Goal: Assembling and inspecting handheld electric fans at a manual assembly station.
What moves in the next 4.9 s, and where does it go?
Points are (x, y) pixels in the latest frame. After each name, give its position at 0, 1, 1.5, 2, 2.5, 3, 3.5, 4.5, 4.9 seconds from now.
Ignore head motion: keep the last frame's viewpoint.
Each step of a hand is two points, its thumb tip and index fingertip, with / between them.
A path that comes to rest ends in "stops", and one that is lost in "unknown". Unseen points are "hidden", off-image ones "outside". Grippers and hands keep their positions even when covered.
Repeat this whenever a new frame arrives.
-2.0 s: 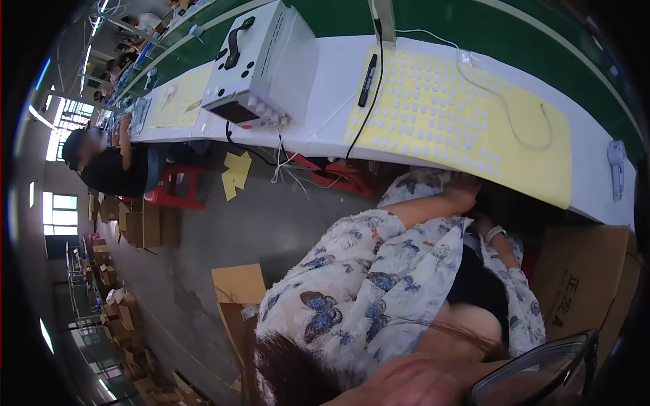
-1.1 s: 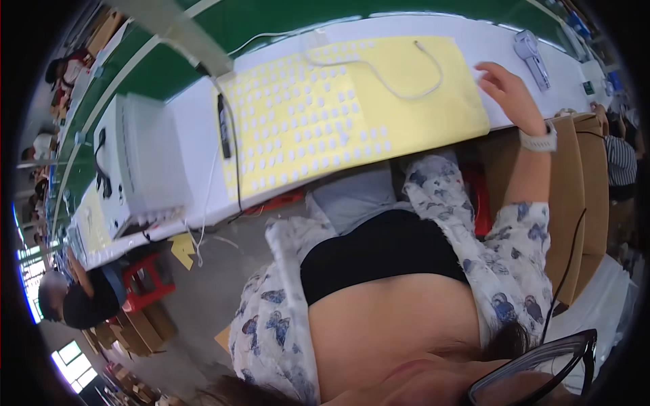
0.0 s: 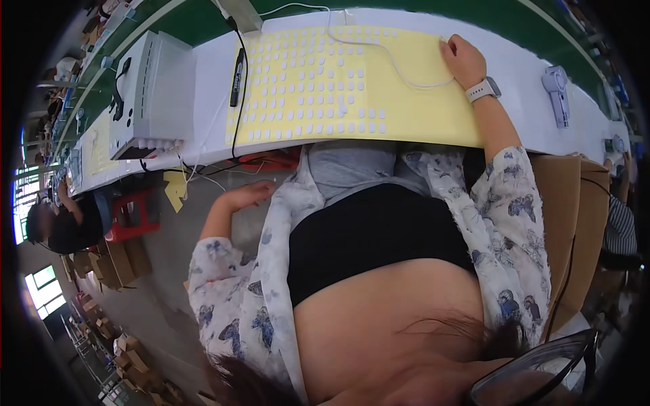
white charging cable: (384, 49) (331, 48) (350, 48) (364, 51) (369, 52) (360, 59) (381, 47) stops
left hand: (270, 191)/(272, 182) (408, 87)/(426, 71) (412, 85)/(428, 73) (410, 85)/(426, 70) (410, 98)/(430, 75) (413, 104)/(431, 79) (419, 92)/(433, 75) (420, 91)/(436, 75) (412, 90)/(428, 74)
right hand: (443, 41)/(451, 48) (436, 50)/(441, 55) (438, 51)/(444, 53) (454, 41)/(457, 52) (466, 47)/(470, 51) (459, 50)/(454, 47) (464, 56)/(461, 45) (465, 52)/(461, 50) (553, 101)/(552, 99)

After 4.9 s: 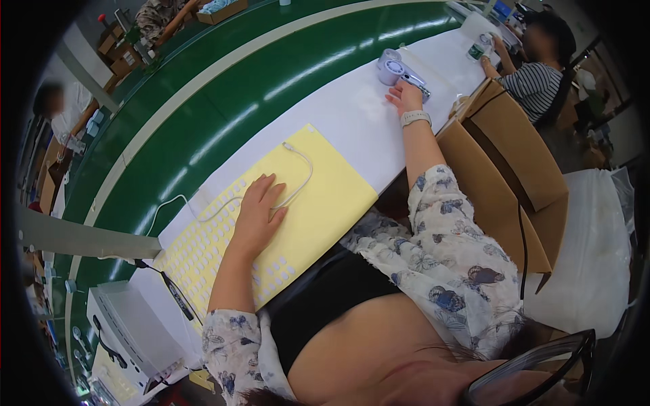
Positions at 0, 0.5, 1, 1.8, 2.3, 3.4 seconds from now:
left hand: (281, 210)/(282, 187) (282, 210)/(281, 188) (290, 204)/(289, 181) stops
right hand: (399, 82)/(398, 80) (386, 83)/(387, 79) (290, 141)/(299, 140) (294, 134)/(298, 135) (293, 135)/(297, 134) unknown

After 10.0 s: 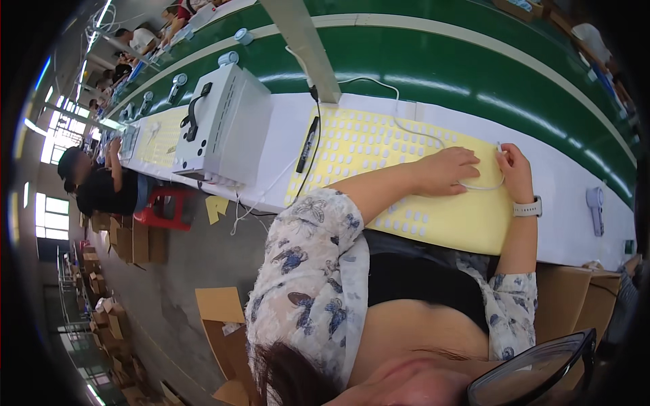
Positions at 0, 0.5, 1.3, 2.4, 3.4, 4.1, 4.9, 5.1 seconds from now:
white charging cable: (436, 139) (438, 135) (438, 134) (419, 125) hidden (435, 128) (449, 133) (439, 137)

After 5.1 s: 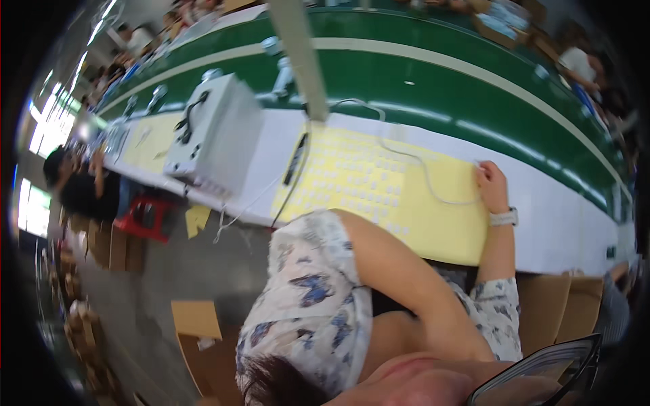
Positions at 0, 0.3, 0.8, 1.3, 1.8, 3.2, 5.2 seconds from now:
white charging cable: (419, 159) (412, 162) (413, 157) (413, 157) (410, 159) hidden (408, 166)
left hand: (442, 391)/(458, 392) (469, 318)/(472, 315) (571, 330)/(605, 289) outside/(256, 405) (329, 276)/(347, 310) (452, 389)/(450, 402) (163, 360)/outside

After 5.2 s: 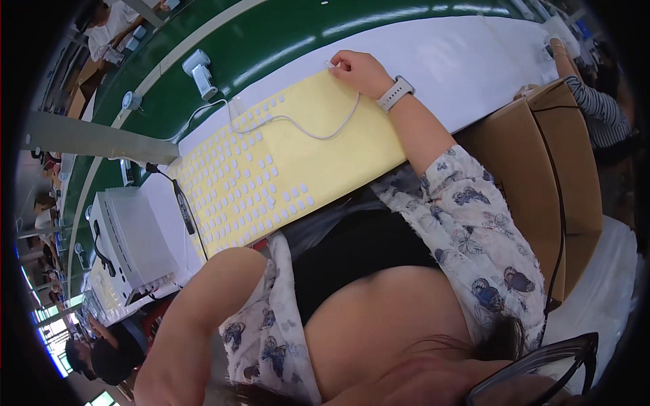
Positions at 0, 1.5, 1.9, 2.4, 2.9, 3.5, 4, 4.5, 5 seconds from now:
white charging cable: (281, 118) (286, 115) (299, 187) (260, 152) (257, 153) (284, 129) stops
light blue handheld fan: (201, 74) (183, 126) (212, 112) (238, 107) (233, 110) (281, 104) (322, 115) stops
left hand: outside (204, 129)/(212, 94) (221, 117)/(234, 82) (271, 115)/(254, 91) (267, 114)/(248, 86) (296, 125)/(294, 92) (341, 147)/(333, 111) (335, 137)/(336, 112) (337, 136)/(338, 113)
right hand: (334, 70)/(336, 66) (322, 72)/(324, 91) (285, 155)/(290, 173) (299, 152)/(307, 178) (299, 147)/(295, 156) (335, 110)/(327, 79) (319, 137)/(312, 109) (325, 126)/(313, 108) (324, 126)/(315, 104)

